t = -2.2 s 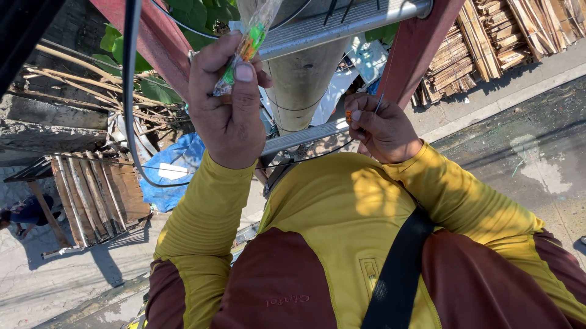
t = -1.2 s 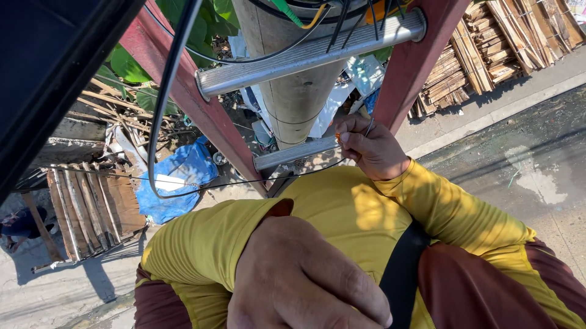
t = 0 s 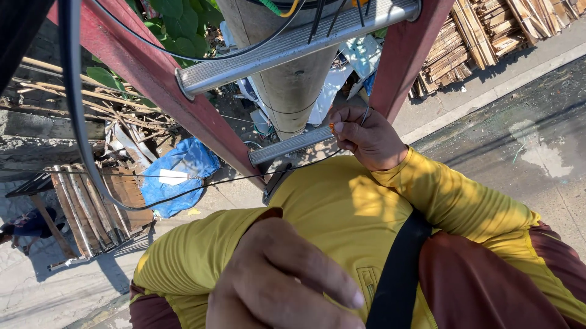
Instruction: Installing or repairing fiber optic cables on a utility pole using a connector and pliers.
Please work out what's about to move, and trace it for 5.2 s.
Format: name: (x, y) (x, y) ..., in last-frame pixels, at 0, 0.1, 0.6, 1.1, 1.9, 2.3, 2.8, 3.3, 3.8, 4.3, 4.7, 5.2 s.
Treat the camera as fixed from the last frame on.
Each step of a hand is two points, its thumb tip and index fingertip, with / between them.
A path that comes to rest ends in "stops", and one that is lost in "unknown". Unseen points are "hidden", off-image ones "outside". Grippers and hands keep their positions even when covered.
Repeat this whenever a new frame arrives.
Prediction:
small orange connector boot: (332, 129) (333, 127) (320, 126) (313, 126) (321, 126) (312, 116) (323, 121) stops
black fiber optic drop cable: (128, 207) (130, 212) (158, 205) (148, 203) (134, 195) (152, 201) (176, 215) (167, 200) (167, 196) (182, 193) (186, 177) (177, 195)
left hand: (373, 161)/(356, 125) (325, 186)/(305, 152) (317, 133)/(321, 117) (309, 129)/(311, 121) (315, 133)/(317, 126) (307, 123)/(310, 116) (317, 126)/(320, 120) stops
right hand: (339, 126)/(338, 128) (341, 125)/(339, 125) (327, 126)/(322, 125) (354, 112)/(333, 119) (326, 132)/(324, 130) (337, 129)/(321, 122) (340, 130)/(336, 123) (332, 132)/(331, 126) (329, 131)/(327, 127) (331, 132)/(331, 131) (329, 130)/(329, 129) (327, 130)/(324, 125)

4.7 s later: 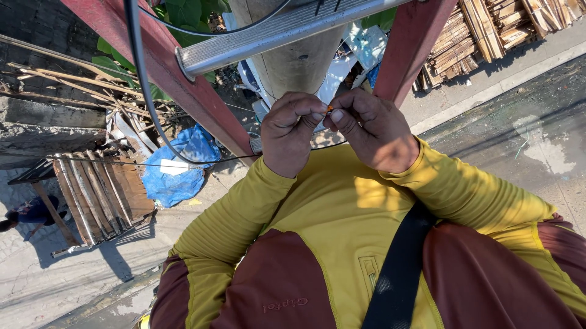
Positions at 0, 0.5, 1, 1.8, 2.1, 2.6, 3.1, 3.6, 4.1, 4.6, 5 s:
small orange connector boot: (329, 109) (329, 108) (330, 111) (336, 112) (336, 117) (334, 122) (334, 122) (331, 118) (334, 125) (330, 116) (330, 119)
black fiber optic drop cable: (188, 161) (179, 179) (177, 191) (166, 180) (177, 190) (177, 170) (172, 180) (181, 182) (197, 182) (188, 170) (192, 179)
left hand: (322, 112)/(323, 109) (323, 112)/(325, 109) (325, 115)/(325, 111) (328, 116)/(331, 111) (327, 121)/(330, 114) (327, 126)/(331, 119) (327, 124)/(329, 117) (323, 119)/(324, 117) (329, 126)/(331, 120) (323, 117)/(325, 110) (329, 125)/(328, 119)
right hand: (336, 115)/(336, 114) (333, 116)/(330, 110) (333, 115)/(334, 111) (338, 121)/(336, 115) (338, 124)/(335, 120) (339, 129)/(339, 122) (338, 128)/(337, 126) (348, 112)/(335, 112) (343, 130)/(332, 125) (337, 120)/(340, 103) (341, 126)/(335, 118)

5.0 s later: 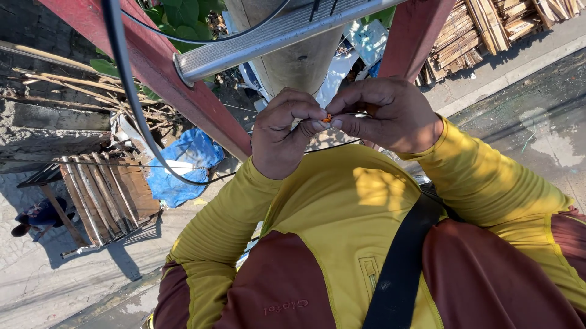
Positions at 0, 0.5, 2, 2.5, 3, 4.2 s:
small orange connector boot: (327, 119) (325, 120) (315, 111) (315, 115) (323, 118) (356, 83)
black fiber optic drop cable: (190, 183) (192, 187) (193, 181) (200, 169) (193, 182) (175, 156)
left hand: (327, 125)/(325, 119) (323, 121)/(320, 112) (315, 116)/(318, 111) (315, 118)/(309, 110) (318, 122)/(314, 115) (289, 69)/(268, 19)
right hand: (339, 126)/(332, 118) (332, 127)/(335, 111) (330, 120)/(329, 105) (323, 125)/(329, 108) (325, 127)/(330, 108) (361, 93)/(362, 80)

